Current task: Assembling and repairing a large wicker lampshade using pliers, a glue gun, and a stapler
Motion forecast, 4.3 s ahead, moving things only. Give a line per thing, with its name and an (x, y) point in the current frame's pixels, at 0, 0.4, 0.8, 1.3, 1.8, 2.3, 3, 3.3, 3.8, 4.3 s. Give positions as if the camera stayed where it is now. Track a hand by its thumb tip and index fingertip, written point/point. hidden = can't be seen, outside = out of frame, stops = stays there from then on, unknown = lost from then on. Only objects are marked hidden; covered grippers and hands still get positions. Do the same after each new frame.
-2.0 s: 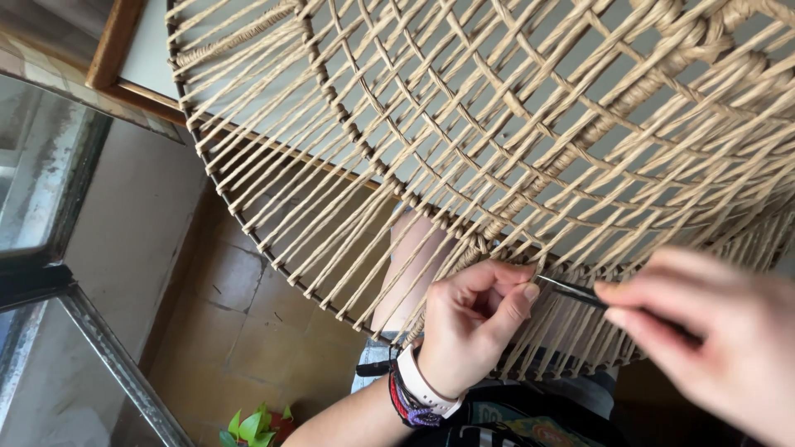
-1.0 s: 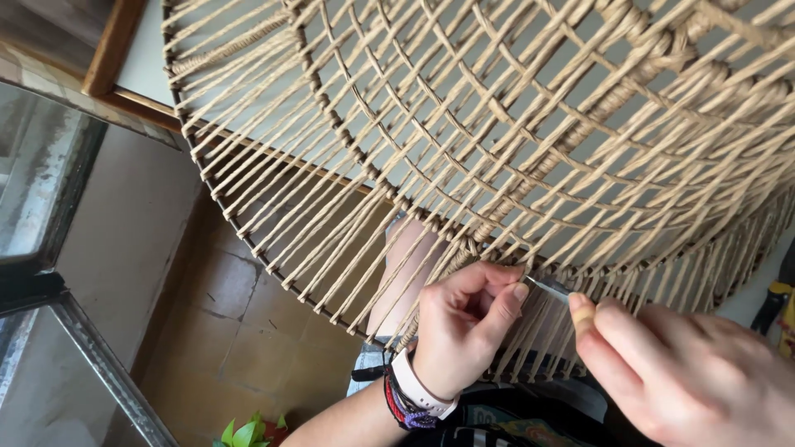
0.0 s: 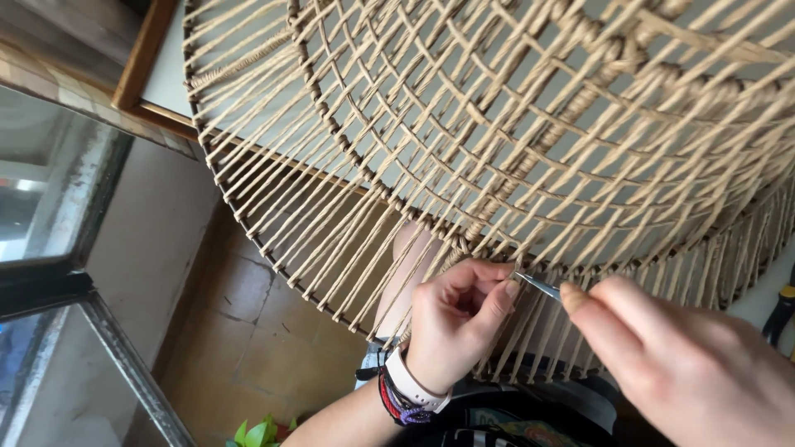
black tweezers: (549, 291) (735, 322) outside outside hidden hidden hidden hidden hidden hidden
gray metal stapler: hidden hidden hidden hidden (447, 383) outside (631, 364) (627, 331) (594, 340) (600, 340)
left hand: (515, 288)/(513, 277) (546, 311)/(540, 314) (781, 416)/(783, 397) (664, 428)/(672, 418) (408, 423)/(415, 365) outside (543, 346)/(510, 317) (516, 299)/(519, 307) (497, 274)/(499, 284) (493, 276)/(501, 274)
right hand: (627, 344)/(572, 292) (744, 351)/(753, 319) outside outside (521, 426)/(503, 416) outside/(535, 433) (608, 395)/(599, 349) (623, 369)/(613, 352) (593, 368)/(592, 326) (588, 365)/(587, 327)

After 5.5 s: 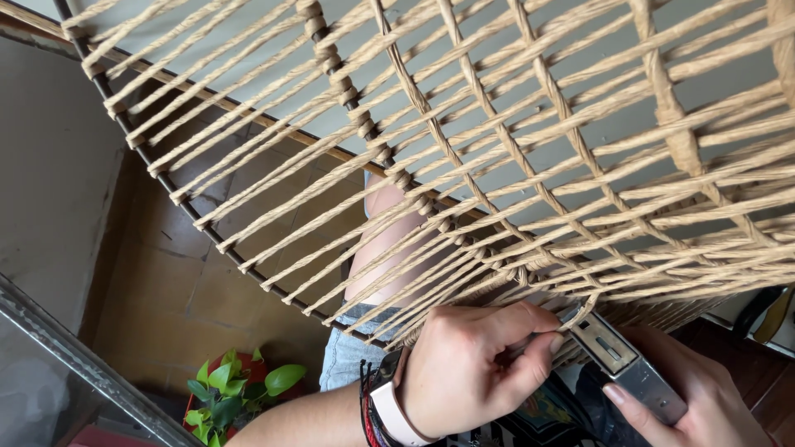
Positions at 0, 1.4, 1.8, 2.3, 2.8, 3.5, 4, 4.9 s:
gray metal stapler: (624, 363) (642, 378) (636, 358) (634, 362) (632, 359) (630, 366) (638, 371) outside
left hand: (553, 342)/(558, 334) (570, 353)/(566, 344) (568, 344)/(561, 353) (563, 342)/(559, 341) (560, 344)/(556, 344) (564, 343)/(559, 346) (570, 360)/(572, 325) outside
right hand: (612, 389)/(611, 329) (621, 399)/(608, 360) (624, 386)/(612, 354) (625, 391)/(619, 345) (627, 389)/(623, 331) (623, 401)/(627, 332) (626, 395)/(618, 348) (740, 439)/(783, 374)

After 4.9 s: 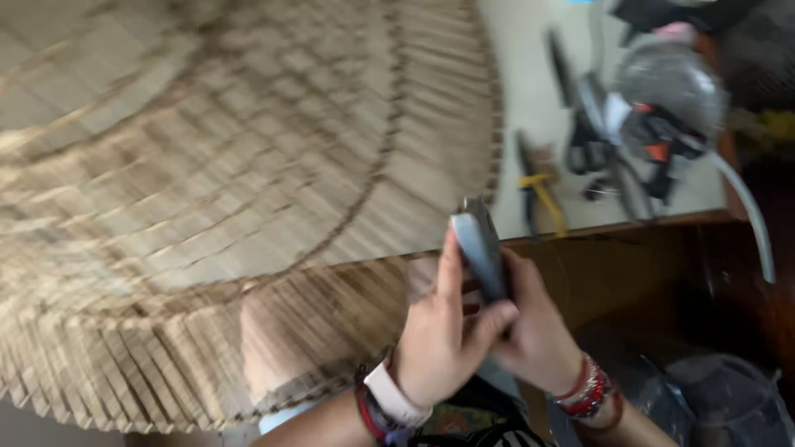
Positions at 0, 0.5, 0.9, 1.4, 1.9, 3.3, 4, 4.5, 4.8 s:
gray metal stapler: (479, 252) (525, 200) (531, 84) (535, 51) (485, 124) hidden hidden hidden hidden
yellow and black needle-nose pliers: (534, 184) (534, 180) (596, 181) (587, 184) (464, 288) (366, 304) (361, 311) (370, 307) (362, 311)
left hand: (501, 309)/(442, 226) (523, 223)/(489, 166) (537, 93)/(503, 71) (536, 94)/(517, 51) (272, 403)/(281, 377) (207, 341)/(216, 338) (207, 340)/(214, 345) (211, 339)/(216, 345) (214, 338)/(218, 347)
right hand: (474, 331)/(496, 257) (530, 221)/(559, 176) (591, 213)/(573, 193) (574, 227)/(566, 202) (488, 310)/(453, 301) (396, 323)/(360, 291) (391, 332)/(352, 296) (402, 328)/(362, 290) (397, 331)/(350, 293)

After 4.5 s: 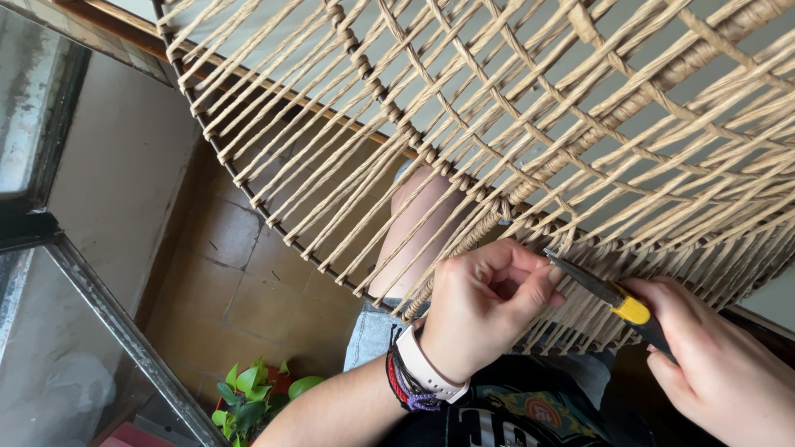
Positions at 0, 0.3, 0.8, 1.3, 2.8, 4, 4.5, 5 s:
yellow and black needle-nose pliers: (627, 309) (624, 310) (619, 310) (624, 313) (639, 309) (634, 312) (668, 318) (622, 321)
left hand: (558, 273)/(553, 281) (557, 273)/(550, 283) (556, 272)/(547, 285) (560, 280)/(551, 286) (552, 273)/(550, 267) (545, 262)/(553, 269) (541, 262)/(547, 267) (550, 277)/(550, 263)
right hand: (657, 353)/(624, 285) (654, 354)/(619, 283) (642, 356)/(618, 284) (651, 356)/(615, 294) (664, 353)/(643, 287) (672, 344)/(638, 296) (687, 336)/(662, 324) (653, 363)/(593, 337)

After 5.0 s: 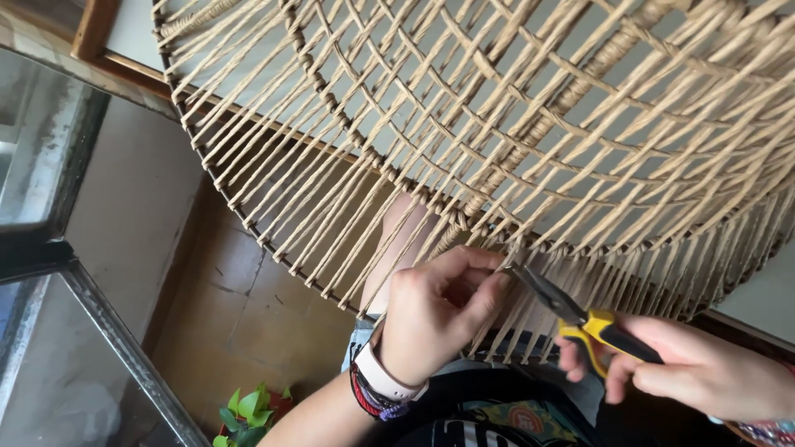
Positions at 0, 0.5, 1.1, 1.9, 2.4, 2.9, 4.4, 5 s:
gray metal stapler: hidden hidden hidden outside outside outside (634, 322) (601, 332)
yellow and black needle-nose pliers: (589, 327) (587, 313) (617, 354) (741, 422) (792, 308) outside outside outside
left hand: (505, 282)/(505, 270) (509, 291)/(506, 275) (522, 273)/(516, 295) (739, 427)/outside outside outside (514, 289)/(511, 303) (504, 272)/(502, 273)
right hand: (618, 366)/(563, 344) (613, 348)/(579, 317) (653, 404)/(630, 327) outside/(769, 397) (791, 340)/outside outside (637, 368)/(611, 344) (597, 357)/(599, 321)

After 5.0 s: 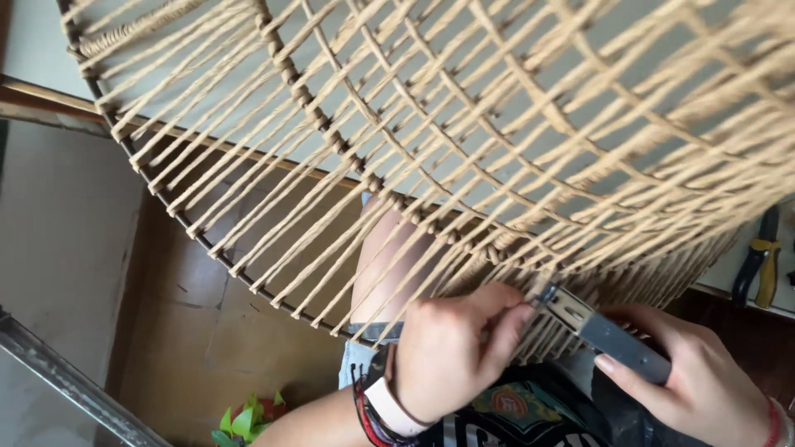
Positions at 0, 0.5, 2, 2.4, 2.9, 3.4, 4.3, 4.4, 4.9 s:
gray metal stapler: (604, 335) (603, 339) (609, 345) (651, 364) outside (780, 299) (765, 281) stops
yellow and black needle-nose pliers: (763, 250) (763, 250) (763, 250) (763, 250) (763, 250) (763, 256) (760, 377) (697, 348) (608, 320)
left hand: (525, 312)/(520, 309) (516, 317)/(518, 303) (531, 327)/(534, 292) (572, 345)/(568, 313) (786, 345)/outside (741, 277)/(772, 247) outside/(768, 443) (669, 444)/(653, 430) (538, 321)/(543, 302)
right hand: (603, 360)/(599, 322) (597, 357)/(586, 318) (608, 374)/(601, 322) (645, 392)/(640, 348) (794, 374)/outside (774, 330)/(787, 304) (670, 414)/(653, 332) (666, 398)/(643, 345) (636, 357)/(594, 337)

